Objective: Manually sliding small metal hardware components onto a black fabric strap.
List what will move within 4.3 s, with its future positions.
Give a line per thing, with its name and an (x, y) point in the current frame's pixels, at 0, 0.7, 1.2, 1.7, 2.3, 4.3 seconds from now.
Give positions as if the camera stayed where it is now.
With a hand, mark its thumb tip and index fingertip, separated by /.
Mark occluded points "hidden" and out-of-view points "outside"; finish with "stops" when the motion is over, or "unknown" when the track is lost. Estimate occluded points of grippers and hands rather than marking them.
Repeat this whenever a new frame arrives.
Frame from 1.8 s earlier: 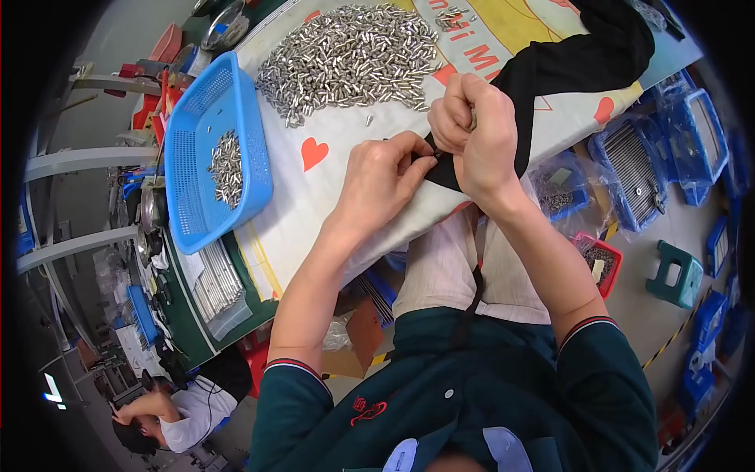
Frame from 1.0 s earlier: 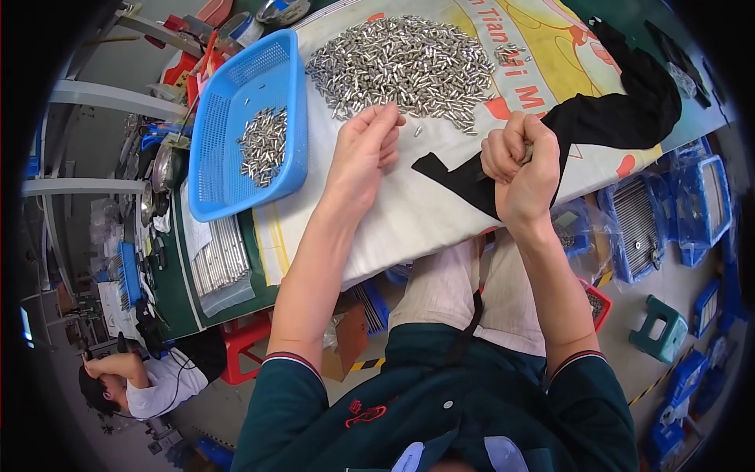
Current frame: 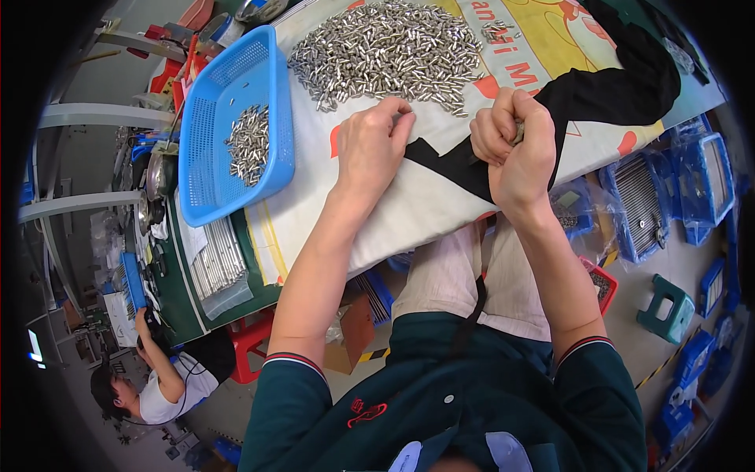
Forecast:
small silver metal piece: hidden (390, 99) (349, 91) hidden hidden hidden
left hand: (404, 119)/(401, 119) (381, 99)/(395, 89) (336, 85)/(347, 99) (386, 101)/(369, 103) (389, 109)/(382, 107) (406, 86)/(404, 81)

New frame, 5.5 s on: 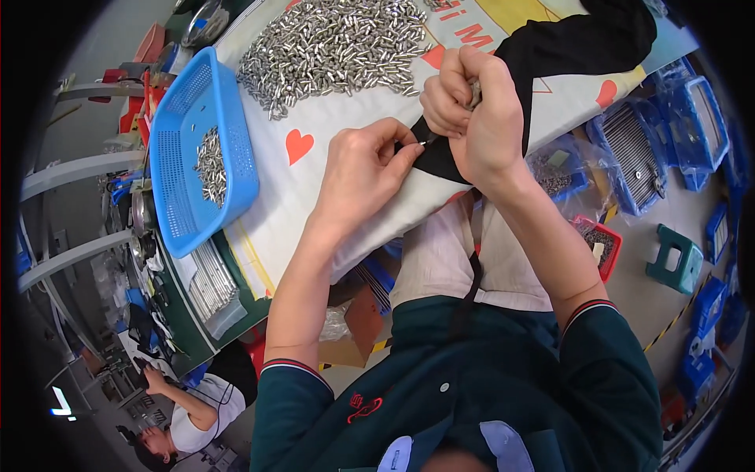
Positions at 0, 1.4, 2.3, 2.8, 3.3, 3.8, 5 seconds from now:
small metal hand tool: (472, 97) (475, 95) (473, 94) (471, 93) (476, 89) (474, 89) (502, 91)
small silver metal piece: (422, 143) (424, 142) (421, 142) (369, 105) (338, 96) hidden hidden
left hand: (411, 153)/(401, 150) (409, 151)/(402, 147) (408, 152)/(406, 139) (354, 109)/(367, 104) (325, 97)/(339, 85) (330, 86)/(332, 94) (413, 139)/(407, 138)
right hand: (464, 52)/(466, 97) (465, 49)/(468, 96) (454, 44)/(462, 93) (461, 51)/(466, 96) (464, 50)/(471, 93) (467, 42)/(469, 92) (493, 48)/(492, 91)

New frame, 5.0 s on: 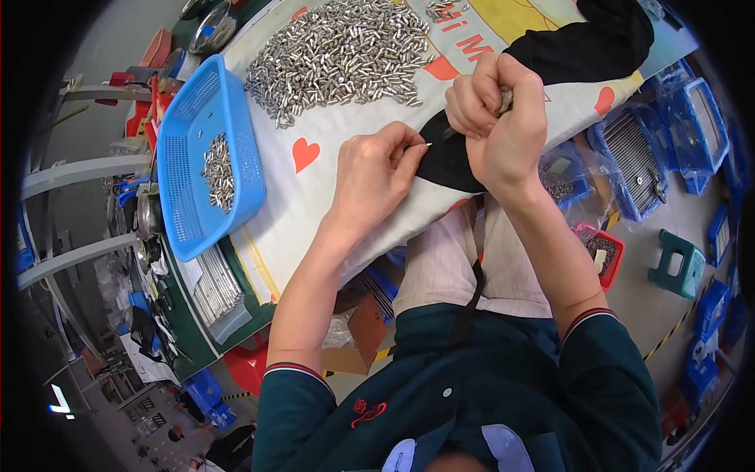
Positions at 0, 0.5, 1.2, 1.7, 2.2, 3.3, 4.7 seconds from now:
small metal hand tool: (501, 104) (487, 105) (479, 102) hidden hidden (476, 97) (476, 96)
left hand: (417, 150)/(411, 149) (414, 151)/(411, 150) (414, 151)/(410, 149) (413, 152)/(410, 149) (423, 154)/(419, 143) (337, 101)/(347, 103) (368, 109)/(378, 101)
right hand: (493, 62)/(492, 104) (478, 63)/(480, 108) (471, 59)/(472, 104) (441, 63)/(448, 108) (471, 48)/(474, 93) (467, 57)/(469, 101) (466, 57)/(471, 101)

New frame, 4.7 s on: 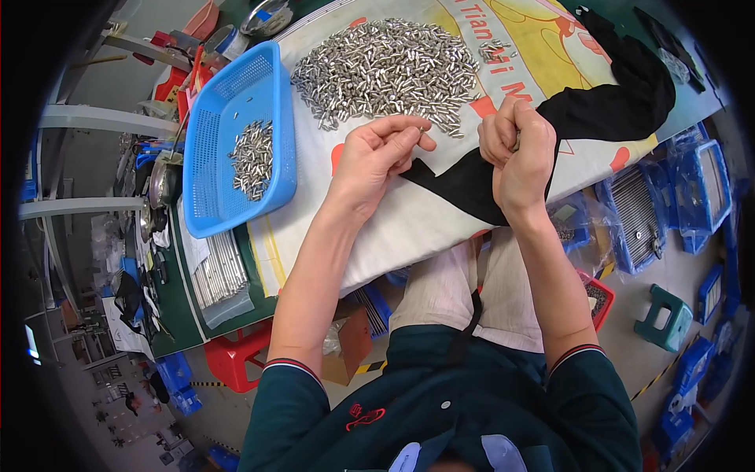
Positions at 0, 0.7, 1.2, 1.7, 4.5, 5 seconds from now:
small silver metal piece: hidden hidden (406, 124) (394, 114) hidden hidden
left hand: (415, 132)/(424, 127) (402, 128)/(417, 134) (394, 131)/(393, 124) (389, 112)/(399, 118) (389, 118)/(401, 111) (395, 120)/(409, 117)

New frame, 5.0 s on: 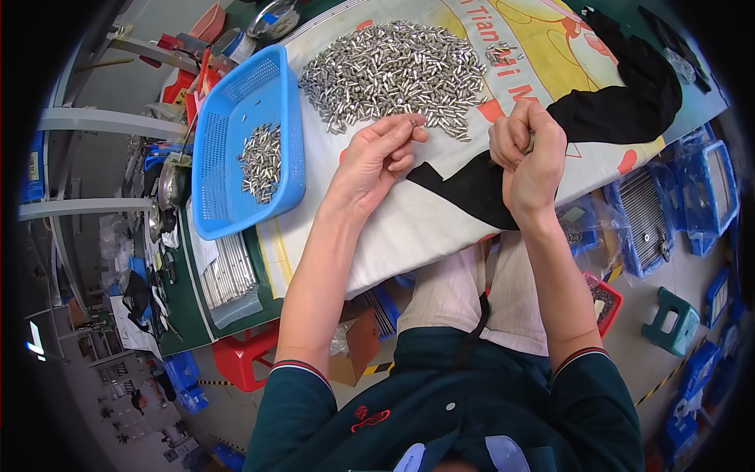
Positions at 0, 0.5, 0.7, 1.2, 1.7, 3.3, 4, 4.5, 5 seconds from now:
small silver metal piece: (413, 124) (453, 163) (470, 182) (472, 182) (471, 181) (406, 135) hidden hidden hidden
left hand: (404, 123)/(418, 120) (462, 185)/(458, 177) (459, 186)/(456, 180) (458, 186)/(453, 181) (458, 185)/(453, 182) (391, 120)/(408, 122) (426, 142)/(423, 137) (413, 128)/(416, 125) (401, 125)/(412, 117)

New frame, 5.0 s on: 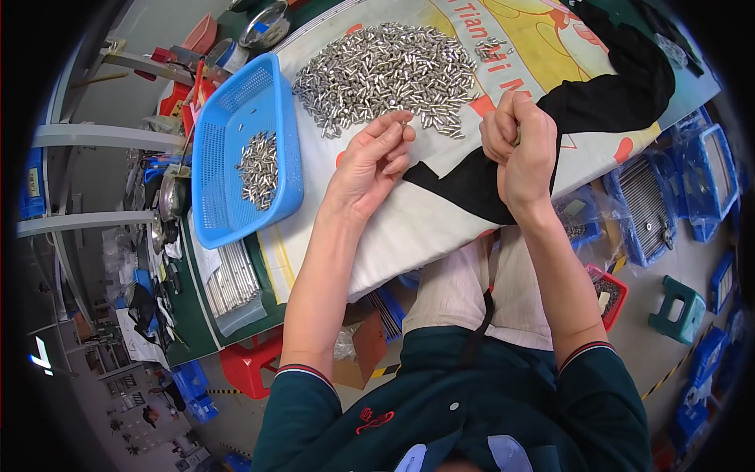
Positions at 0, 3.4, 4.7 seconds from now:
small metal hand tool: (516, 138) hidden (530, 146)
left hand: (394, 126)/(404, 117) (455, 185)/(453, 179) (455, 182)/(454, 179)

